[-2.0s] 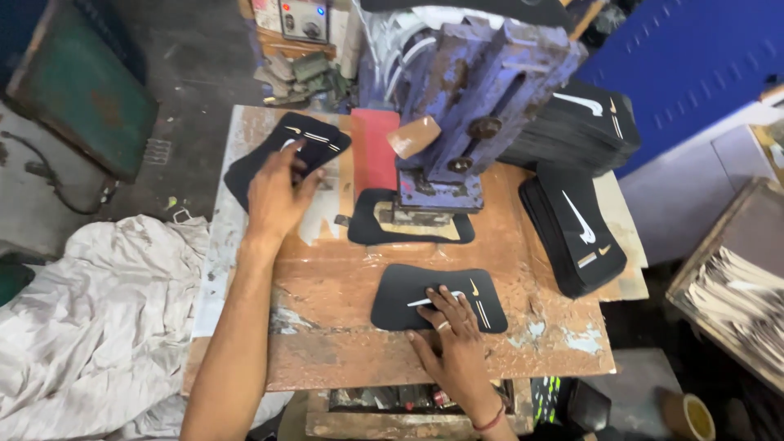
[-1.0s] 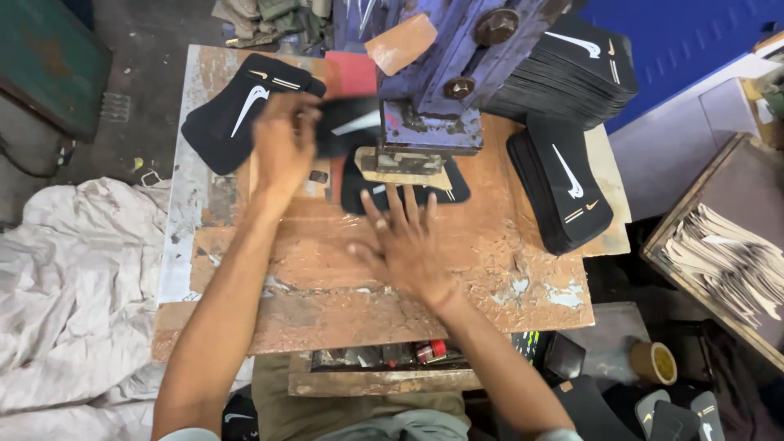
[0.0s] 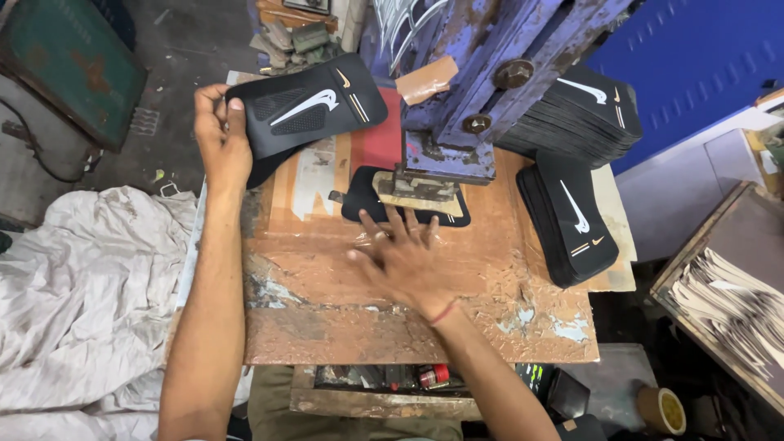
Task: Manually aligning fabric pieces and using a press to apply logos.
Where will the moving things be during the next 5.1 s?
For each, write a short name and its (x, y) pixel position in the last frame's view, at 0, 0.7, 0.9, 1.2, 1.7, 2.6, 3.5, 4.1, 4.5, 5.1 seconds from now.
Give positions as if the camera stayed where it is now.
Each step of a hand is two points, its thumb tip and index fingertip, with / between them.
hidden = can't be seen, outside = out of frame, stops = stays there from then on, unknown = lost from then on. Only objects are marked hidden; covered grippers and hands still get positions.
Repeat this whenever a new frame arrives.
black fabric piece with white swoosh: (306, 105) (304, 104) (302, 103) (302, 104) (300, 136) stops
left hand: (236, 99)/(230, 89) (234, 98)/(230, 89) (233, 98)/(229, 88) (233, 98)/(229, 88) (242, 100)/(227, 73) (364, 226)/(371, 206) (366, 227)/(369, 204) (348, 215)/(363, 191) (353, 246)/(348, 226) (350, 247)/(354, 236)
right hand: (350, 254)/(362, 209) (370, 261)/(373, 225) (385, 273)/(387, 247) (391, 295)/(389, 273) (408, 282)/(406, 265) (458, 253)/(458, 228) (458, 253)/(458, 229) (457, 254)/(456, 231) (456, 280)/(466, 253) (454, 297)/(461, 272)

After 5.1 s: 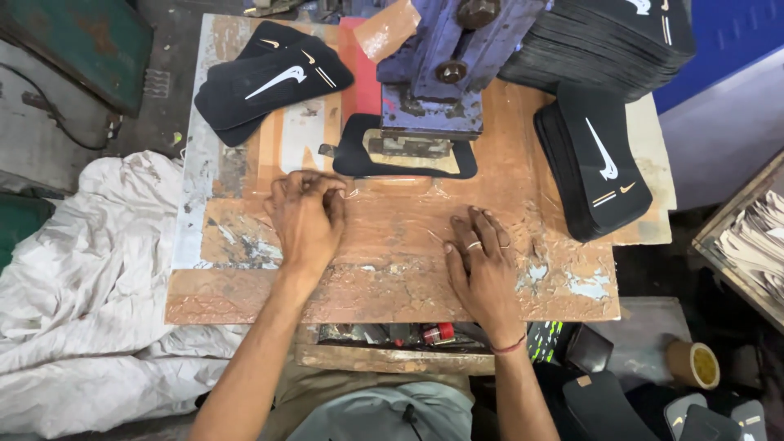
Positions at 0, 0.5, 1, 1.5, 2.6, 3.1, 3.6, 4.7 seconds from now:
left hand: (338, 199)/(341, 187) (340, 198)/(335, 183) (338, 192)/(341, 184) (355, 201)/(350, 179) (359, 181)/(360, 164) (372, 179)/(374, 168) (362, 179)/(368, 174) (357, 200)/(358, 165)

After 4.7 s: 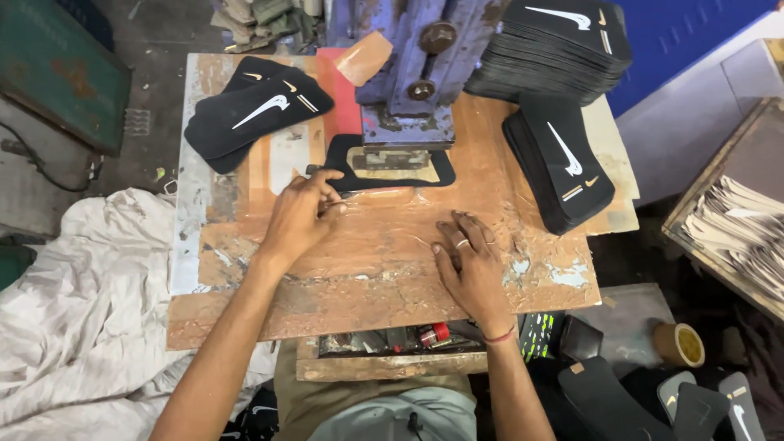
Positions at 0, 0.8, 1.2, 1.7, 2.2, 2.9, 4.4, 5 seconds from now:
strip of brown packing tape: hidden (362, 3) outside stops
small dark guide tab: (326, 207) (343, 206) (343, 206) (337, 198) (334, 194) (328, 194) stops
left hand: (341, 211)/(339, 178) (363, 20)/outside (318, 138)/(300, 123) (317, 205)/(339, 189) (320, 202)/(337, 185) (320, 199)/(335, 186) (324, 203)/(340, 186) (327, 203)/(339, 188)
right hand: (437, 249)/(441, 225) (434, 256)/(438, 232) (415, 255)/(416, 240) (342, 211)/(355, 208) (357, 212)/(360, 206) (340, 209)/(358, 205) (349, 207)/(364, 191) (351, 206)/(353, 198)

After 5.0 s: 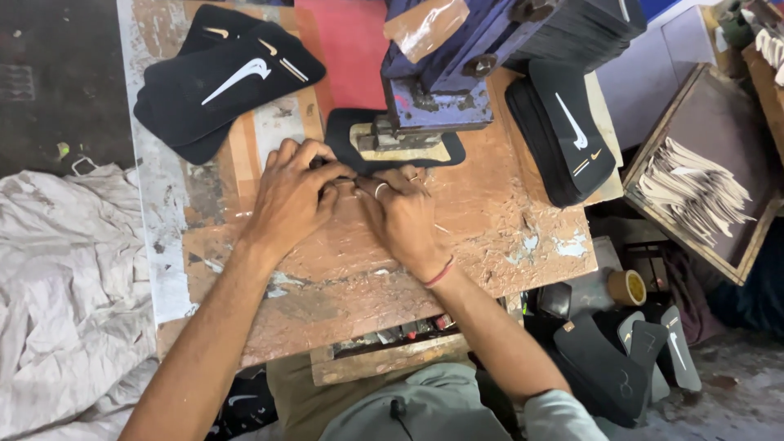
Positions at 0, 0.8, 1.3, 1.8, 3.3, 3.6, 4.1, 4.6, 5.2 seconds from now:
black fabric piece with white swoosh: (232, 83) (232, 83) (232, 83) (229, 88) (213, 77) (225, 86) (225, 86) (225, 86) hidden
black fabric piece with white swoosh: (394, 138) (394, 138) (394, 138) (394, 138) (394, 138) (394, 138) (397, 143) (357, 113) (252, 67)
black fabric piece with white swoosh: (571, 127) (571, 127) (571, 127) (571, 127) (435, 238) (435, 234) (429, 224) (426, 158) (400, 150)
left hand: (334, 191)/(348, 173) (275, 158)/(282, 126) (221, 162)/(202, 131) (249, 123)/(194, 48) (242, 116)/(209, 73) (270, 102)/(237, 56) (329, 137)/(323, 105) (309, 95)/(307, 79) (149, 57)/(147, 47)
right hand: (363, 194)/(364, 185) (337, 170)/(355, 198) (248, 165)/(258, 178) (429, 276)/(432, 275) (420, 275)/(429, 248) (416, 267)/(427, 244) (410, 265)/(420, 236) (376, 210)/(399, 158) (341, 221)/(353, 163)

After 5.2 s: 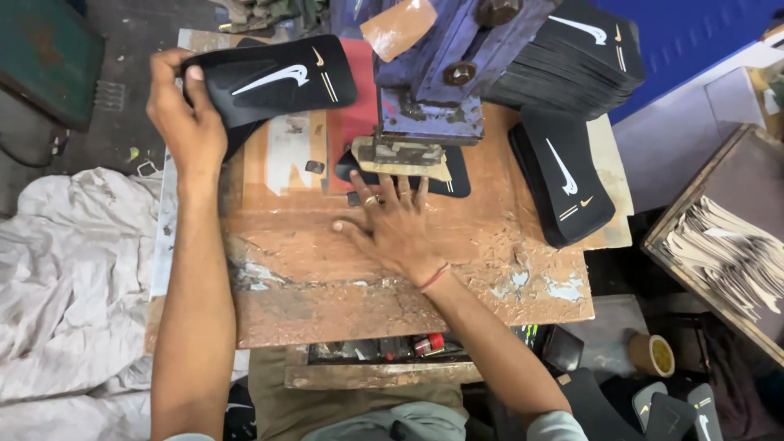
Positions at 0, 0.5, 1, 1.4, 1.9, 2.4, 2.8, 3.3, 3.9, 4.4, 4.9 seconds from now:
black fabric piece with white swoosh: (270, 80) (260, 71) (253, 88) (249, 94) (253, 92) (257, 106) (249, 97) (245, 101) (237, 100) stops
black fabric piece with white swoosh: (404, 167) (403, 152) (397, 161) (394, 161) (390, 165) (390, 165) (390, 165) (390, 165) (390, 165) (384, 161) (353, 125)
black fabric piece with white swoosh: (565, 174) (565, 174) (565, 174) (565, 174) (565, 174) (565, 174) (565, 174) (561, 175) (468, 249) (420, 249) (439, 224)
left hand: (187, 68)/(187, 60) (180, 65)/(178, 58) (184, 83)/(172, 62) (331, 155)/(326, 141) (292, 135)/(265, 86) (265, 141)/(227, 107) (263, 133)/(216, 102) (264, 130)/(223, 97) (262, 124)/(214, 85) (331, 158)/(325, 131) (312, 107)/(313, 95)
right hand: (340, 227)/(358, 174) (327, 200)/(352, 149) (336, 225)/(354, 172) (342, 229)/(355, 183) (367, 276)/(370, 229) (394, 294)/(395, 268) (417, 297)/(416, 286) (563, 178)/(590, 165) (475, 282)/(475, 260) (410, 274)/(423, 250) (382, 292)/(405, 235)

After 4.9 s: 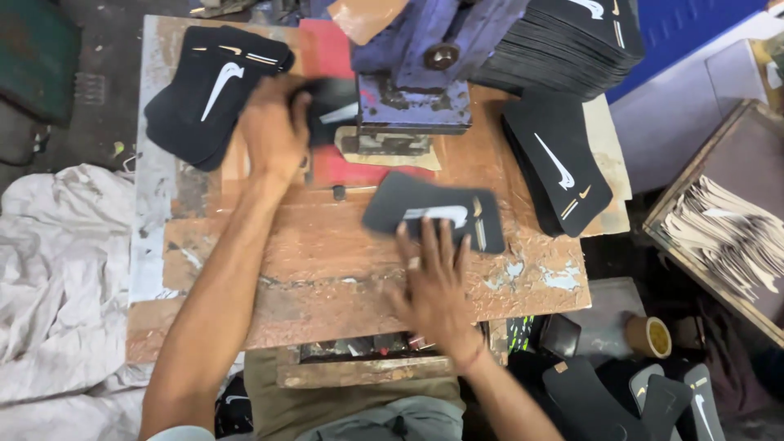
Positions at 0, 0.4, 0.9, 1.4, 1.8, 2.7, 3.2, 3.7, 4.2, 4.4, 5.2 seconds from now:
black fabric piece with white swoosh: (343, 113) (238, 51) (239, 40) (237, 49) (240, 86) stops
black fabric piece with white swoosh: (434, 213) (379, 152) (369, 146) (379, 157) (377, 150) (388, 155) (385, 153) (385, 155) (387, 155) stops
left hand: (299, 95)/(299, 82) (162, 58)/(158, 49) (156, 50)/(148, 43) (156, 57)/(150, 51) (168, 79)/(138, 41) (332, 181)/(322, 113) (330, 177)/(313, 135) (324, 166)/(304, 158) (325, 168)/(307, 152) (294, 164)/(292, 134) (296, 163)/(293, 150)
right hand: (377, 284)/(399, 225) (326, 228)/(339, 172) (329, 276)/(339, 214) (322, 232)/(333, 179) (327, 225)/(338, 176) (460, 189)/(469, 167) (448, 180)/(451, 165) (449, 181)/(451, 166) (449, 181)/(452, 167) (458, 181)/(460, 171) (459, 174)/(465, 168)

